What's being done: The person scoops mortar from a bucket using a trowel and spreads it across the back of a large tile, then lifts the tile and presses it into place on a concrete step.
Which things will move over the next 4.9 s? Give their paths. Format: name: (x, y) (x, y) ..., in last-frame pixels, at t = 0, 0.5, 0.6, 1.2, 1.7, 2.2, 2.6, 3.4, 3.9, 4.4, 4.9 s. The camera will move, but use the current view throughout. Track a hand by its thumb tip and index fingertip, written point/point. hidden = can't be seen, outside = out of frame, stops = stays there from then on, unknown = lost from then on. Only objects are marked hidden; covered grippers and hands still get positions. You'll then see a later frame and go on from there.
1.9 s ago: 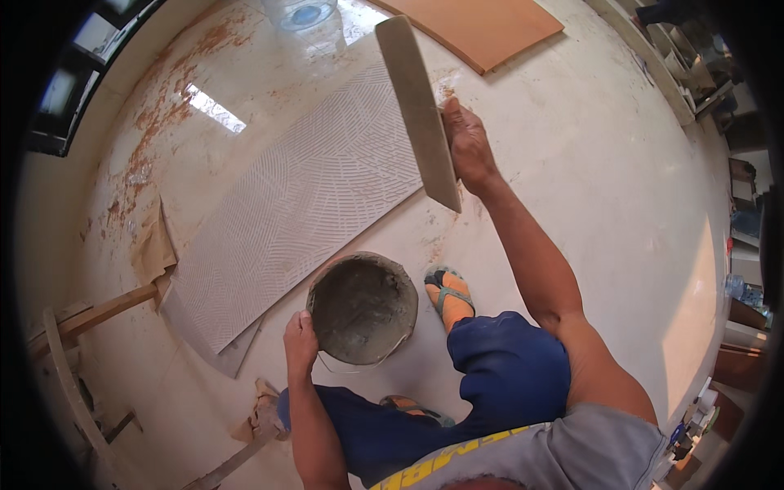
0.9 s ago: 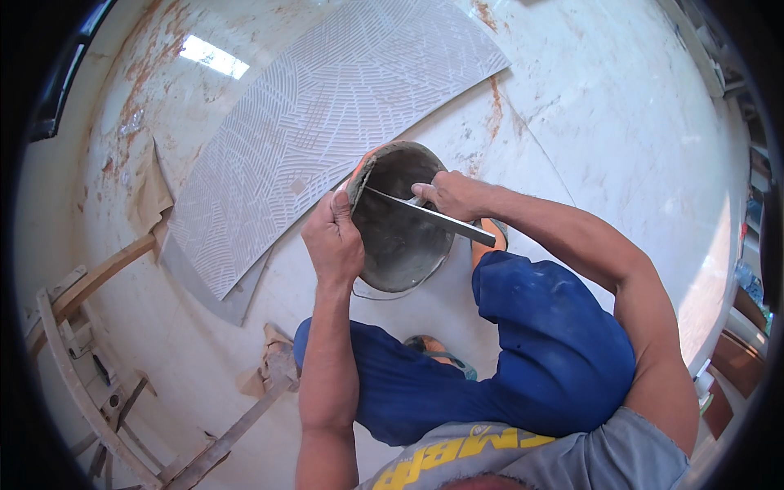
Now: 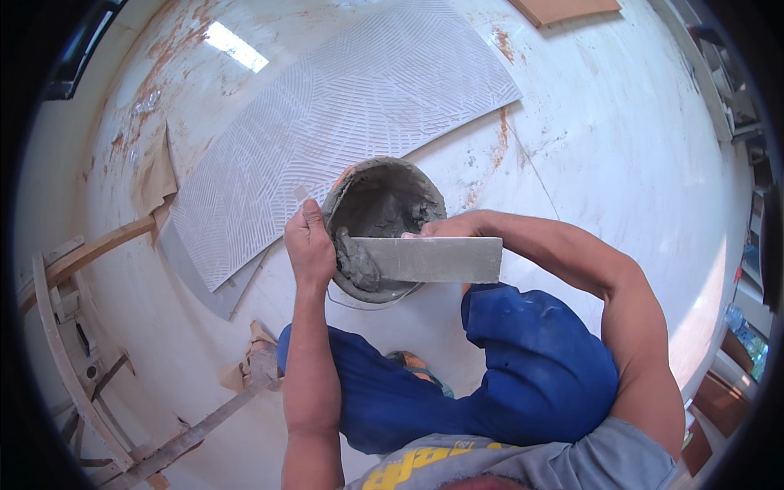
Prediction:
flat steel trowel: (423, 260) (419, 154) (394, 122) (393, 96) (455, 187) (360, 209) (396, 175) (464, 237) (452, 276) (445, 282) (462, 181)
orange mortar bucket: (383, 223) (358, 237) (356, 237) (355, 231) (369, 229) (365, 244) (382, 238) (368, 244) (374, 239) (385, 233) (366, 242)
left hand: (311, 200)/(326, 227) (286, 219)/(306, 238) (286, 224)/(305, 241) (287, 212)/(305, 235) (306, 204)/(321, 228) (315, 194)/(321, 224) (340, 188)/(348, 216) (313, 213)/(328, 229) (316, 225)/(338, 246) (318, 227)/(350, 232) (293, 242)/(318, 249)
right hand: (406, 242)/(429, 266) (409, 140)/(413, 160) (391, 98)/(405, 122) (387, 78)/(417, 84) (432, 162)/(474, 160) (375, 201)/(395, 159) (399, 171)/(424, 133) (428, 222)/(471, 234) (419, 257)/(448, 285) (432, 282)/(435, 290) (449, 187)/(443, 182)

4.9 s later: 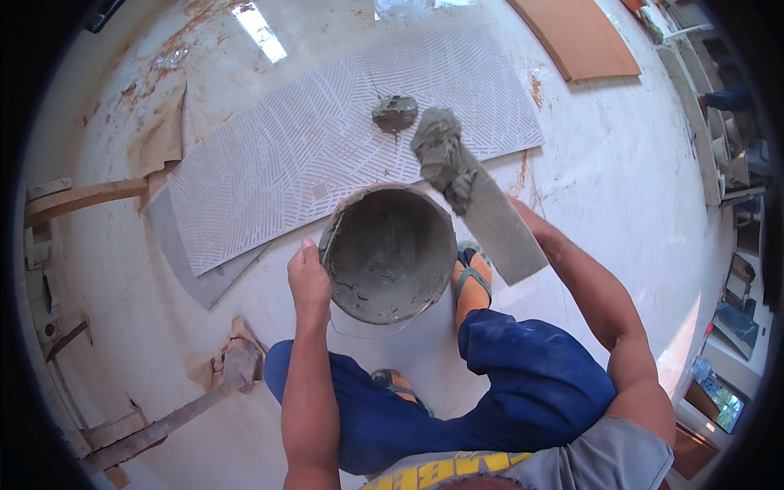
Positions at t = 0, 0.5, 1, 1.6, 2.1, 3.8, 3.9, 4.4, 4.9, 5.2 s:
flat steel trowel: (488, 211) (470, 111) (446, 113) (457, 142) (460, 123) (496, 116) (497, 117) (513, 155) (419, 146) (327, 142)
orange mortar bucket: (388, 254) (377, 270) (374, 272) (369, 262) stops
large tile with ribbed back: (345, 142) (345, 142) (345, 142) (355, 126) (358, 135) (365, 150) stops
left hand: (305, 240)/(329, 253) (303, 257)/(317, 283) (307, 249)/(314, 277) (285, 221)/(264, 190) (297, 235)/(279, 206) (286, 236)/(273, 202) (288, 236)/(274, 202) (288, 235)/(274, 201) (292, 233)/(278, 200) (295, 234)/(279, 201)
right hand: (476, 214)/(467, 208) (473, 102)/(492, 110) (448, 118)/(463, 122) (464, 146)/(478, 147) (465, 134)/(482, 134) (497, 108)/(512, 116) (498, 110)/(512, 119) (516, 154)/(529, 162) (424, 138)/(442, 147) (330, 145)/(348, 139)

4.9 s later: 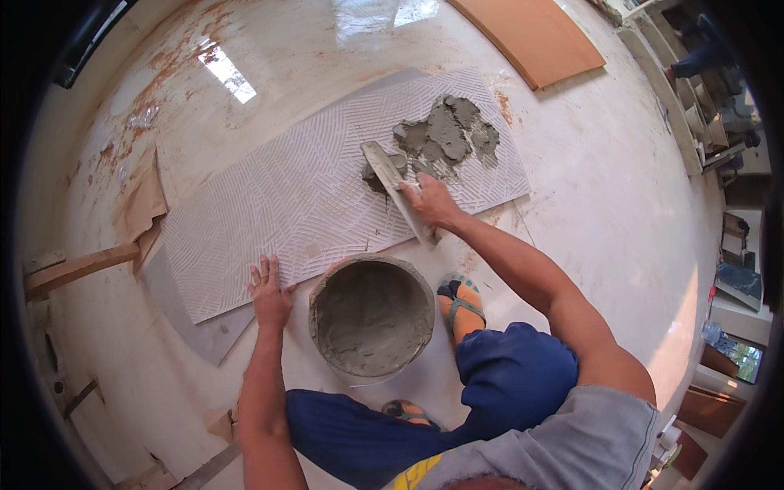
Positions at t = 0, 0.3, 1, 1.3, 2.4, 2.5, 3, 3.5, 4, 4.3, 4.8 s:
flat steel trowel: (399, 191) (311, 199) (434, 133) (323, 170) (451, 101) (458, 100) (490, 130) (406, 166) (371, 188) (423, 189) (340, 180)
left hand: (291, 286)/(272, 257) (293, 286)/(273, 258) (291, 287)/(272, 258) (284, 294)/(265, 265) (276, 298)/(256, 272) (276, 298)/(256, 272) (280, 289)/(260, 265) (273, 289)/(253, 265) (296, 253)/(302, 269) (276, 277)/(286, 295) (216, 339)/(235, 347)
right hand: (403, 184)/(421, 188) (314, 203)/(330, 193) (424, 125)/(441, 128) (320, 159)/(338, 162) (451, 110)/(466, 106) (459, 104)/(473, 102) (488, 118)/(500, 124) (402, 154)/(415, 156) (379, 168)/(378, 190) (425, 166)/(418, 186) (335, 159)/(343, 181)

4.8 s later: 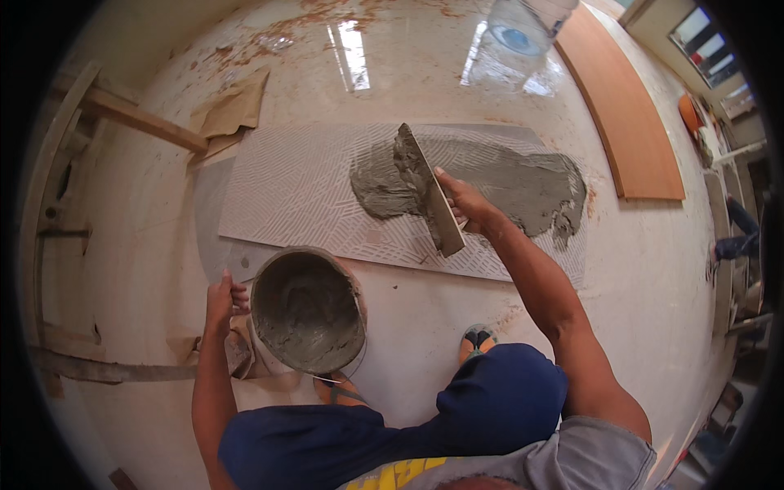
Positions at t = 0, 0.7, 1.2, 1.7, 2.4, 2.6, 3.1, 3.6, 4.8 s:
flat steel trowel: (431, 191) (274, 202) (302, 206) (310, 139) (417, 181) (391, 229) (389, 310) (365, 342) (356, 213)
orange mortar bucket: (309, 310) (309, 310) (309, 310) (309, 310) (297, 303) (302, 303) (345, 310) (334, 314) (250, 320)
left hand: (227, 269)/(240, 288) (239, 232)/(210, 218) (226, 229)/(212, 214) (222, 230)/(212, 213) (234, 274)/(250, 294) (239, 273)/(252, 288) (308, 292)/(311, 290) (296, 299)/(303, 309) (192, 296)/(209, 299)
right hand: (437, 170)/(433, 194) (279, 201)/(297, 192) (313, 203)/(323, 181) (306, 134)/(326, 124) (420, 152)/(427, 175) (388, 199)/(409, 222) (368, 288)/(403, 293) (347, 317)/(368, 338) (353, 205)/(380, 203)

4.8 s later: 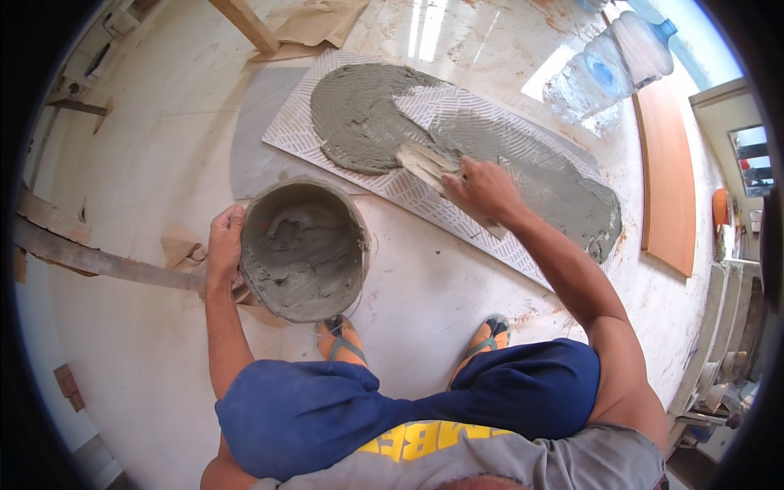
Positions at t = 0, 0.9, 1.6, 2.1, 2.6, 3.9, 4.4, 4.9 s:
flat steel trowel: (443, 184) (467, 182) (398, 120) (457, 151) (378, 146) (339, 133) (344, 112) (377, 100)
large tile with ribbed back: (447, 153) (447, 153) (447, 153) (450, 160) (438, 163) (422, 159) stops
left hand: (242, 204)/(258, 214) (241, 202)/(243, 221) (237, 210)/(236, 231) (296, 112)/(282, 114) (267, 161)/(260, 156) (275, 163)/(274, 158) stops
right hand: (446, 175)/(467, 184) (483, 187)/(492, 173) (397, 114)/(416, 115) (460, 145)/(479, 152) (388, 153)/(405, 144) (334, 127)/(354, 128) (359, 110)/(366, 96) (373, 95)/(393, 93)

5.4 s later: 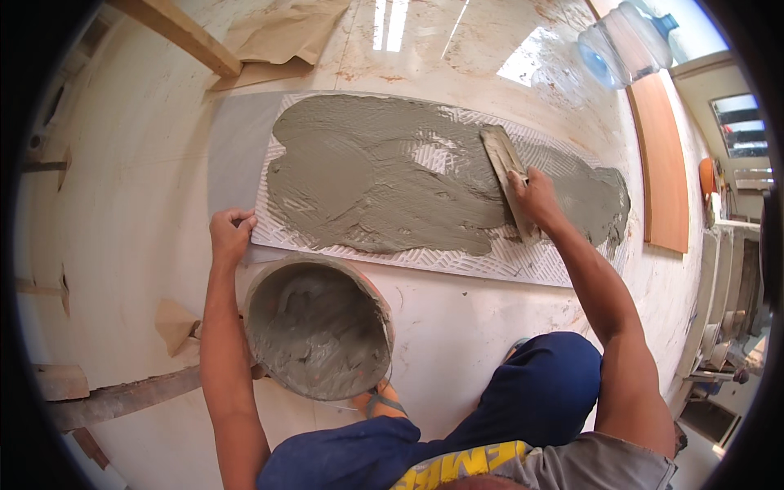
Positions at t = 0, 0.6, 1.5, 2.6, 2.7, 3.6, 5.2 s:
flat steel trowel: (510, 181) (377, 209) (555, 200) (583, 260) (579, 267) (568, 259) (611, 268)
large tile with ribbed back: (435, 184) (457, 191) (462, 195) (474, 206) stops
left hand: (251, 219)/(251, 215) (246, 217)/(244, 211) (233, 213)/(232, 209) (229, 213)/(225, 208) (227, 213)/(223, 208) (218, 211)/(211, 206) (214, 204)/(208, 203)
right hand: (508, 171)/(523, 179) (386, 216)/(403, 212) (558, 216)/(565, 223) (592, 252)/(595, 263) (583, 267)/(587, 277) (580, 262)/(583, 265) (618, 268)/(617, 269)

